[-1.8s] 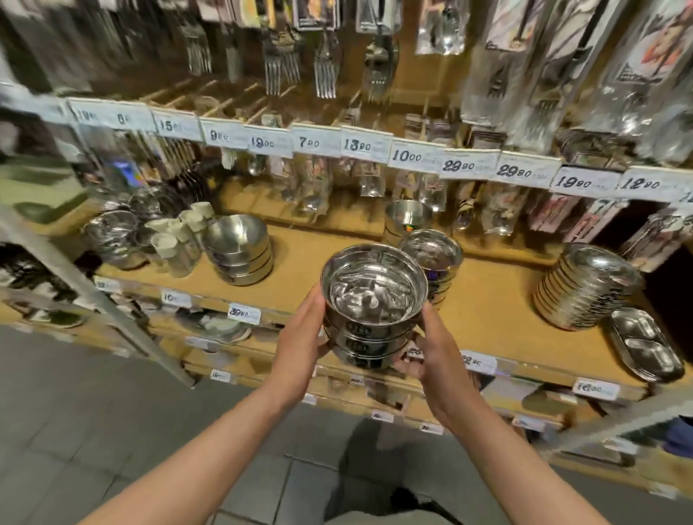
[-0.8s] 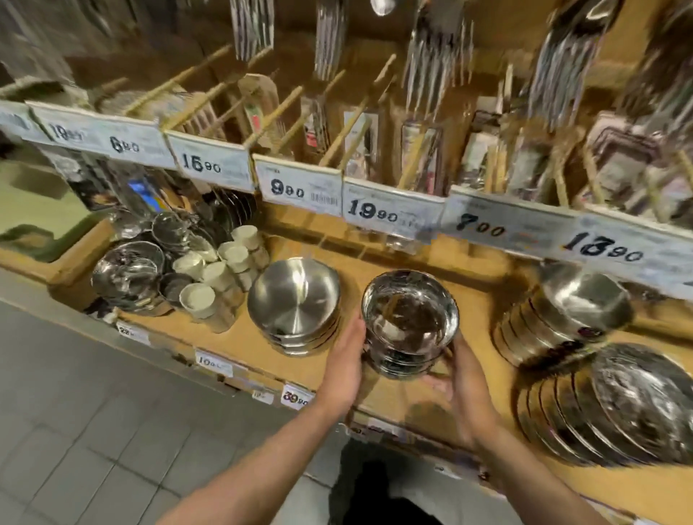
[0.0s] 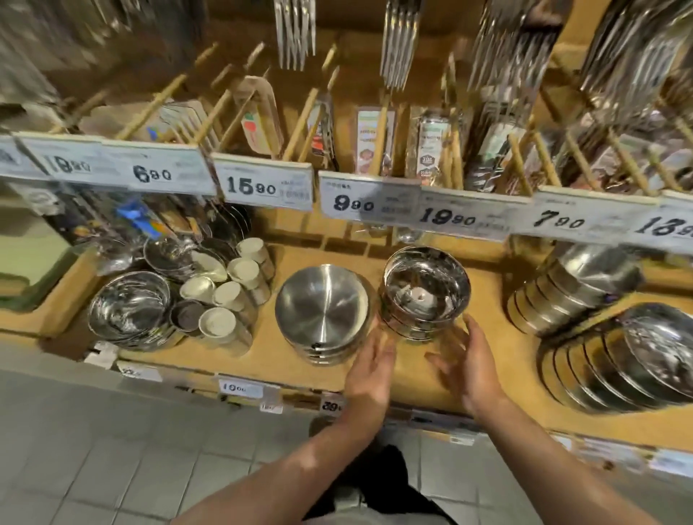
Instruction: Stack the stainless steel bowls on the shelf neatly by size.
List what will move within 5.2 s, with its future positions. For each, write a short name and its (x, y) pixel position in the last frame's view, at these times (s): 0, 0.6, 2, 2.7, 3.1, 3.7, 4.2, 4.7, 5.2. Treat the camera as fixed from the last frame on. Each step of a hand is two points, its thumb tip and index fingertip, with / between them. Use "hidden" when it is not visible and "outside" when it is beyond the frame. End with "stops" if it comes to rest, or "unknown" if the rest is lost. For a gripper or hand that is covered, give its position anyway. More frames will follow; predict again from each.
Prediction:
stack of three wide polished steel bowls: (423, 293) (423, 293) (423, 293) (423, 293) (423, 293) (423, 293) (415, 299) (336, 310) (308, 293)
stack of three brushed steel bowls: (324, 313) (324, 313) (344, 344) (502, 376) (498, 357) stops
left hand: (387, 336)/(383, 325) (287, 360)/(272, 331) (324, 405)/(319, 325) (495, 442)/(480, 344) (490, 417)/(475, 336) (404, 370)/(381, 311) (399, 346)/(397, 286) (322, 363)/(311, 309) (287, 329)/(284, 300)
right hand: (462, 315)/(444, 306) (334, 368)/(361, 325) (359, 407)/(380, 330) (528, 448)/(551, 369) (529, 419)/(549, 360) (422, 422)/(443, 375) (395, 368)/(422, 325) (346, 360)/(383, 306) (320, 336)/(330, 294)

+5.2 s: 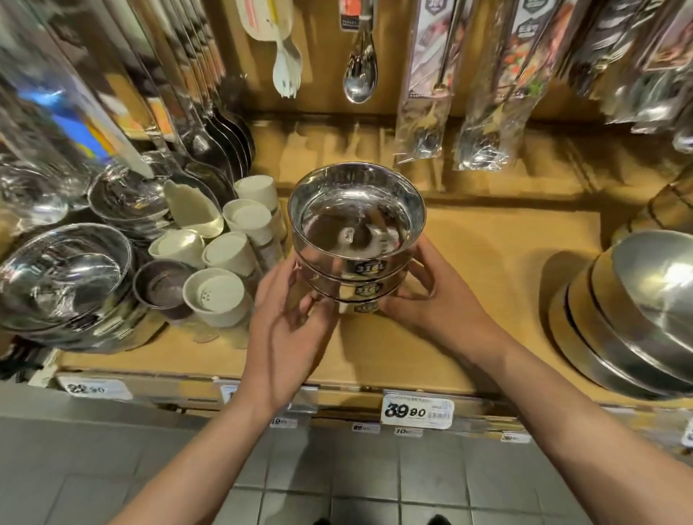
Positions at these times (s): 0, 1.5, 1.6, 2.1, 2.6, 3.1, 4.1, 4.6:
stack of three wide polished steel bowls: (356, 235) (338, 229) (338, 230) (332, 232) stops
stack of three brushed steel bowls: (633, 314) (633, 314) (633, 314) (633, 314) (633, 314) (633, 314) (647, 304) (542, 258)
left hand: (323, 297)/(319, 250) (306, 290)/(278, 244) (306, 290)/(280, 244) (314, 310)/(295, 264) (392, 337)/(384, 305) (639, 384)/(608, 342) (671, 387)/(635, 285) (521, 327)/(500, 250)
right hand: (375, 304)/(384, 240) (351, 299)/(369, 239) (351, 298)/(369, 238) (363, 305)/(405, 252) outside/(671, 342) outside (692, 396)/outside (579, 327)/(625, 262)

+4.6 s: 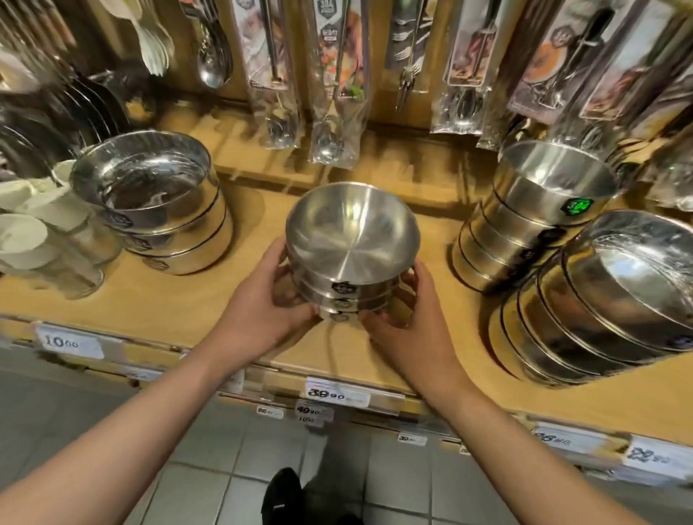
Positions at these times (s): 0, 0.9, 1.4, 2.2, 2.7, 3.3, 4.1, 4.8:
stack of three brushed steel bowls: (351, 248) (316, 223) (318, 222) (314, 220) (310, 202) stops
tall stack of polished steel bowls: (601, 303) (601, 303) (601, 303) (601, 303) (601, 303) (601, 303) (601, 303) (555, 304)
left hand: (319, 308)/(306, 235) (292, 274)/(277, 204) (297, 271)/(277, 199) (291, 274)/(269, 211) (394, 359)/(375, 291) (569, 400)/(532, 319) (551, 386)/(491, 305) (540, 389)/(521, 317)
right hand: (358, 312)/(392, 255) (326, 275)/(354, 223) (324, 269)/(354, 215) (326, 273)/(352, 230) (566, 402)/(588, 356) outside (641, 409)/(637, 343) (562, 397)/(572, 322)

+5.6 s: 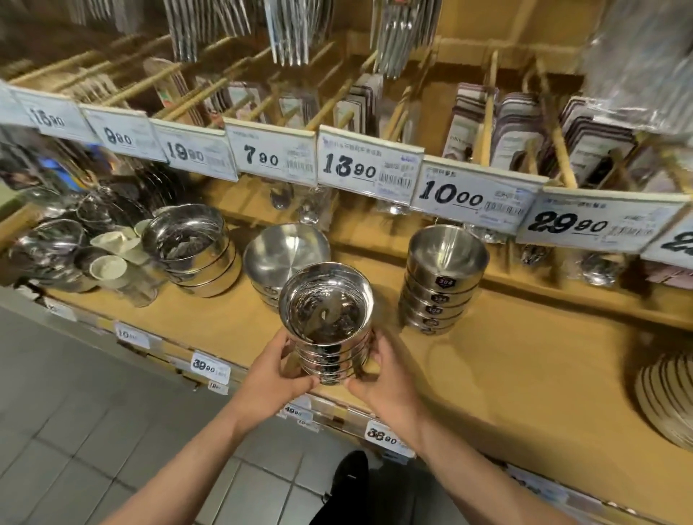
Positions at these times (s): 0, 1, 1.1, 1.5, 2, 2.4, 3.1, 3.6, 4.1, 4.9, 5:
tall stack of polished steel bowls: (328, 322) (320, 318) (320, 318) (320, 318) (320, 318) (320, 318) (320, 318) (320, 318) (320, 318) (361, 305) (383, 300)
stack of small brushed steel bowls: (442, 277) (442, 277) (438, 277) (456, 287) (579, 335) (596, 335) (588, 329) (592, 335) stops
left hand: (319, 383)/(314, 338) (437, 335)/(410, 290) (435, 321)/(400, 279) (439, 335)/(442, 295) (553, 389)/(542, 343) (565, 388)/(549, 334) (554, 382)/(542, 330) (533, 388)/(500, 332) (394, 417)/(392, 396) (333, 359)/(344, 319) (352, 351)/(365, 312)
right hand: (340, 383)/(360, 324) (447, 342)/(476, 302) (440, 336)/(473, 294) (456, 345)/(476, 299) (558, 398)/(580, 346) (577, 394)/(602, 341) (573, 388)/(599, 336) (580, 410)/(607, 370) (473, 413)/(483, 369) (349, 369)/(376, 333) (371, 362)/(396, 327)

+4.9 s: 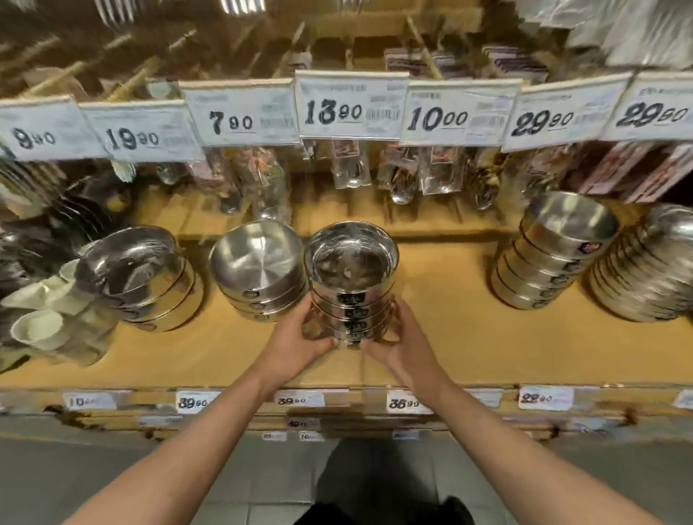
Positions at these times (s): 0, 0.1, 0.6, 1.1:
tall stack of polished steel bowls: (351, 280) (371, 269) (416, 245) (415, 246)
left hand: (336, 343)/(336, 301) (353, 330)/(355, 287) (398, 301)/(393, 261) (398, 301)/(397, 262)
right hand: (356, 346)/(373, 303) (375, 334)/(388, 292) (411, 304)/(426, 267) (413, 307)/(426, 266)

